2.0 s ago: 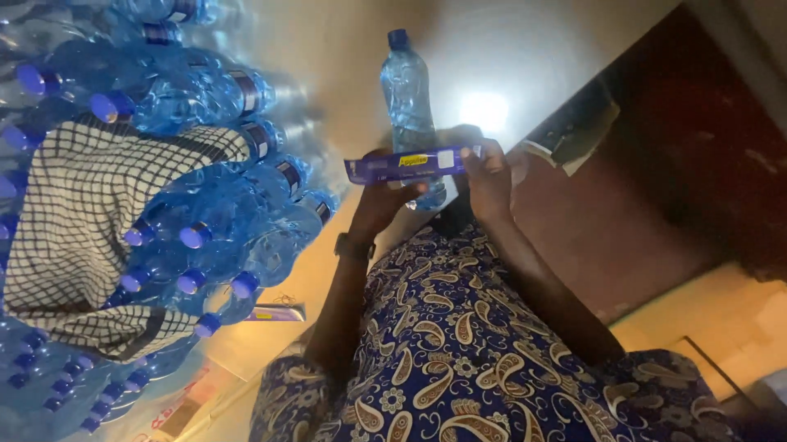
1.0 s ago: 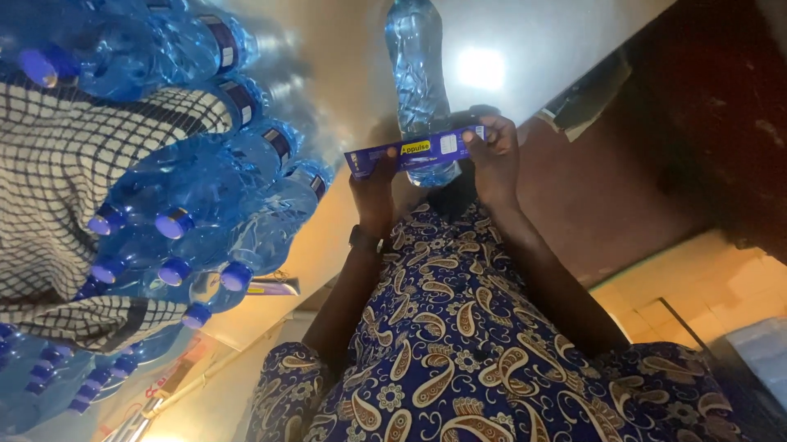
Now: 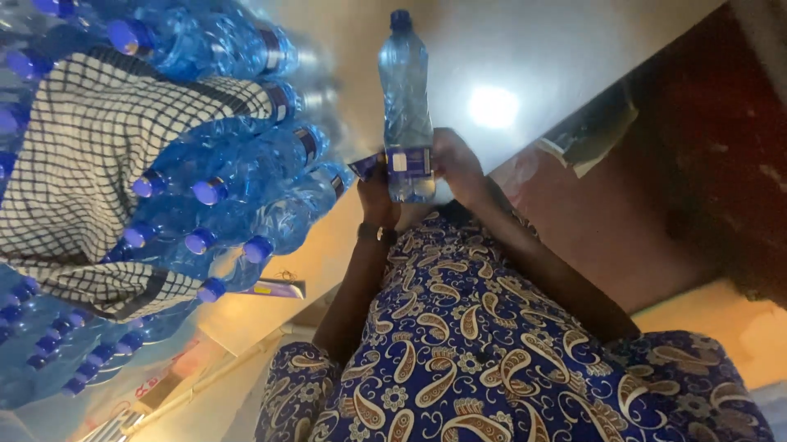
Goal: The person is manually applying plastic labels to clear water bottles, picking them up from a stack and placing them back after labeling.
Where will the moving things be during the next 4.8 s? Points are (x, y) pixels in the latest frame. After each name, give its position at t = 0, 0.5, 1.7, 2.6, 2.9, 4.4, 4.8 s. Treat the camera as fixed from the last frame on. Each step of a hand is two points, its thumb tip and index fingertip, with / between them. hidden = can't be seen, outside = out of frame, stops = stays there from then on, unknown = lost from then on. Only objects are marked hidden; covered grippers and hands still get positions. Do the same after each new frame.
clear blue water bottle: (407, 110) (435, 97) (382, 50) outside stops
purple bottle label: (401, 161) (416, 156) (383, 105) hidden hidden hidden hidden
purple bottle label: hidden hidden hidden (284, 272) (273, 284) (403, 243) (400, 297)
white backing paper strip: hidden hidden hidden hidden hidden (187, 354) (273, 358)
left hand: (383, 154)/(388, 162) (409, 143)/(405, 148) (413, 234)/(392, 189) (282, 272)/(295, 275) (275, 293)/(281, 286) (144, 364)/(148, 350) (371, 338)/(342, 301)
right hand: (430, 142)/(420, 123) (424, 73)/(436, 63) (365, 75)/outside (353, 2)/outside (373, 44)/(391, 25) (501, 219)/(510, 210) (416, 298)/(420, 286)

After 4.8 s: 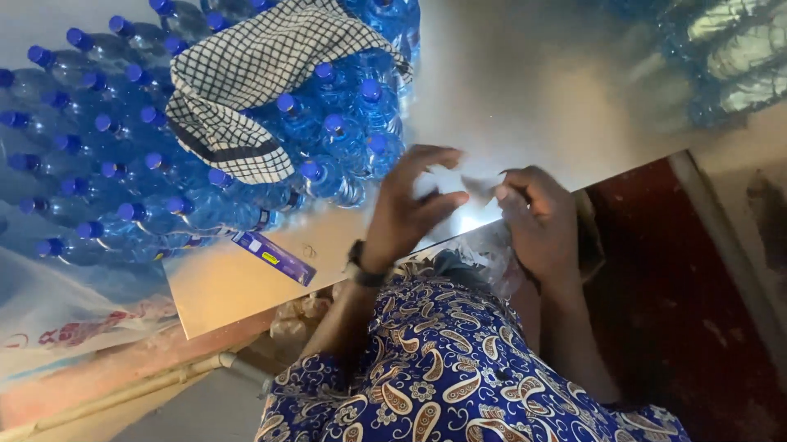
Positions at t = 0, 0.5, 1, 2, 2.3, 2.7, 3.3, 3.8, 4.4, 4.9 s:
clear blue water bottle: hidden hidden hidden hidden hidden hidden hidden (492, 146) (502, 129) (502, 129)
purple bottle label: (482, 189) (431, 171) (723, 240) (489, 131) (514, 130) (653, 164) (582, 204) (539, 141) (483, 162) (477, 163)
white backing paper strip: (351, 215) (441, 252) (385, 149) (491, 257) hidden hidden hidden hidden hidden hidden
left hand: (465, 192)/(453, 158) (478, 189)/(485, 182) (350, 127)/(355, 124) (511, 207)/(502, 167) (537, 202)/(537, 163) (534, 33)/(534, 4) outside (507, 148)/(491, 137) (479, 142)/(469, 135) (465, 156)/(455, 152)
right hand: (501, 181)/(499, 186) (517, 190)/(495, 178) (630, 219)/(611, 190) (500, 250)/(515, 246) (524, 197)/(535, 177) (669, 211)/(679, 212) (643, 225)/(653, 227) (582, 143)/(580, 150) (520, 162)/(519, 168) (523, 150)/(519, 162)

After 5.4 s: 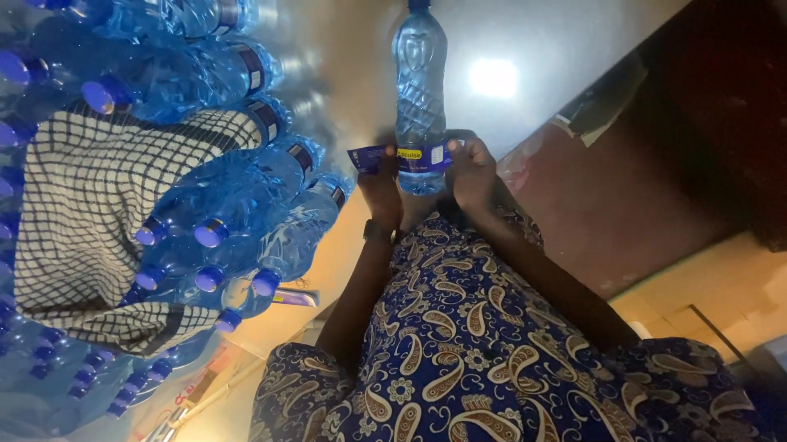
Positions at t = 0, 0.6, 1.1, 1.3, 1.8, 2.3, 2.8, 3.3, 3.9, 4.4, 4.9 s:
clear blue water bottle: (421, 98) (404, 110) (409, 110) (417, 115) (485, 174) (500, 176) (341, 199) (323, 227) (404, 184) (293, 87) (261, 122)
purple bottle label: (408, 158) (395, 159) (401, 155) (404, 175) (464, 242) (458, 264) (429, 229) (410, 263) hidden hidden hidden
left hand: (391, 147)/(391, 148) (387, 156)/(386, 154) (389, 152)/(389, 161) (387, 166)/(387, 162) (411, 195)/(404, 182) (482, 280)/(436, 172) (362, 216)/(355, 150) (305, 227)/(348, 153) (430, 213)/(380, 173) (326, 265)/(316, 263) (286, 276)/(290, 290)
right hand: (450, 137)/(451, 146) (424, 153)/(410, 136) (379, 94)/(394, 79) (404, 88)/(397, 84) (546, 123)/(442, 115) (520, 188)/(458, 118) (506, 285)/(454, 154) (444, 293)/(408, 196) (397, 219)/(411, 137) (286, 110)/(293, 33) (360, 101)/(355, 54)

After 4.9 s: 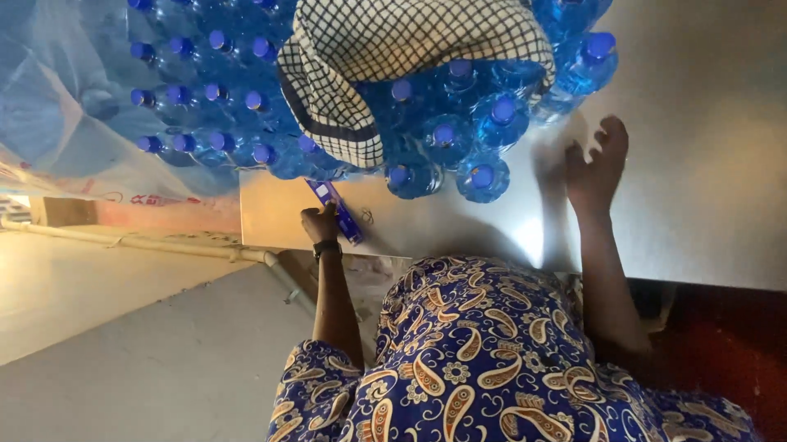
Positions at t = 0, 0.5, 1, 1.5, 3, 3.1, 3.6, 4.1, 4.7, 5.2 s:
purple bottle label: (333, 210) (331, 209) (319, 207) (492, 231) (539, 270) (534, 282) (531, 268) (556, 263) (652, 277) (594, 312)
white backing paper strip: hidden hidden hidden hidden hidden hidden hidden (501, 229) (522, 293) (538, 344)
left hand: (333, 197)/(321, 211) (323, 202)/(323, 206) (311, 216)/(312, 219) (485, 269)/(480, 224) (539, 261)/(542, 248) (534, 259)/(539, 248) (531, 252)/(530, 233) (473, 204)/(466, 197) (533, 265)/(552, 219) (600, 311)/(616, 303)
right hand: (571, 142)/(611, 114) (591, 181)/(611, 172) (495, 237)/(509, 194) (505, 235)/(497, 247) (544, 271)/(544, 270) (547, 267)/(546, 269) (534, 265)/(540, 267) (573, 269)/(574, 266) (637, 307)/(641, 301) (618, 319)/(621, 302)

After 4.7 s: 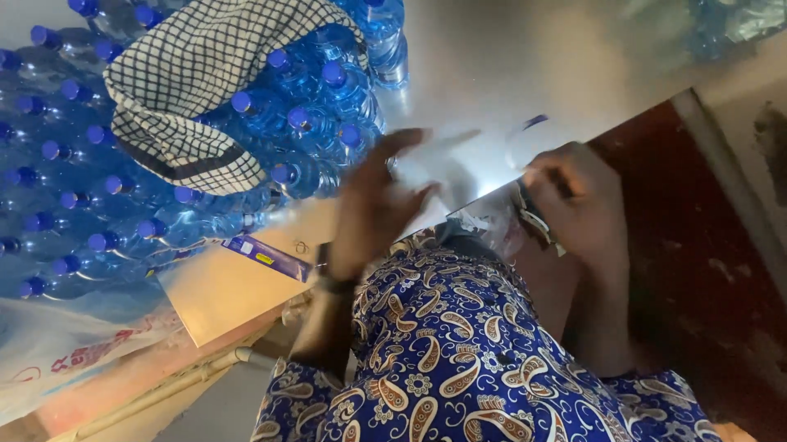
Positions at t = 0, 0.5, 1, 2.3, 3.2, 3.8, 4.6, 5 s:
clear blue water bottle: hidden hidden hidden hidden hidden (512, 44) (506, 117) (506, 117)
purple bottle label: (523, 141) (498, 192) hidden (521, 105) (647, 149) (604, 137) (484, 155) (488, 151)
white backing paper strip: (433, 209) (474, 246) (395, 121) (506, 222) hidden hidden hidden hidden
left hand: (431, 184)/(416, 135) (501, 188)/(508, 175) (334, 122)/(340, 118) (528, 170)/(525, 122) outside (534, 42)/(501, 38) (484, 136)/(475, 144) (488, 134)/(476, 142)
right hand: (528, 171)/(529, 166) (513, 183)/(512, 172) outside (488, 226)/(514, 216) (706, 196)/(699, 196) (632, 133)/(629, 144) (523, 155)/(519, 160) (526, 149)/(521, 149)

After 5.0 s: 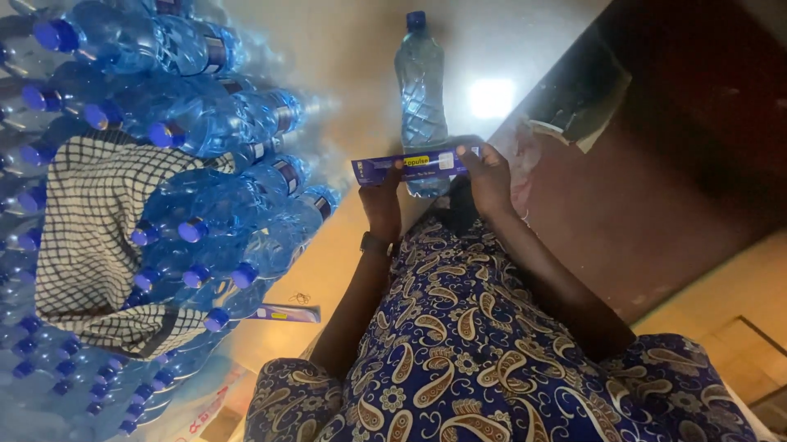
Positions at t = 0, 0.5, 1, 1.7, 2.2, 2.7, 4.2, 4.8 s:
clear blue water bottle: (423, 107) (423, 107) (410, 111) (394, 127) (387, 129) (410, 144) (259, 188) (222, 241)
purple bottle label: (416, 165) (415, 161) (398, 163) (390, 170) (379, 171) (401, 197) hidden hidden
purple bottle label: hidden hidden hidden hidden hidden hidden (292, 304) (278, 334)
left hand: (405, 150)/(400, 155) (401, 156)/(399, 160) (390, 156)/(392, 165) (403, 200)/(384, 166) (372, 164)/(372, 166) (373, 187)/(372, 185) (297, 300)/(308, 302) (286, 338)/(291, 337)
right hand: (456, 144)/(453, 141) (456, 139)/(453, 136) (434, 138)/(430, 136) (408, 173)/(401, 129) (376, 109)/(405, 90) (438, 103)/(397, 109) (277, 180)/(269, 127) (325, 209)/(326, 171)

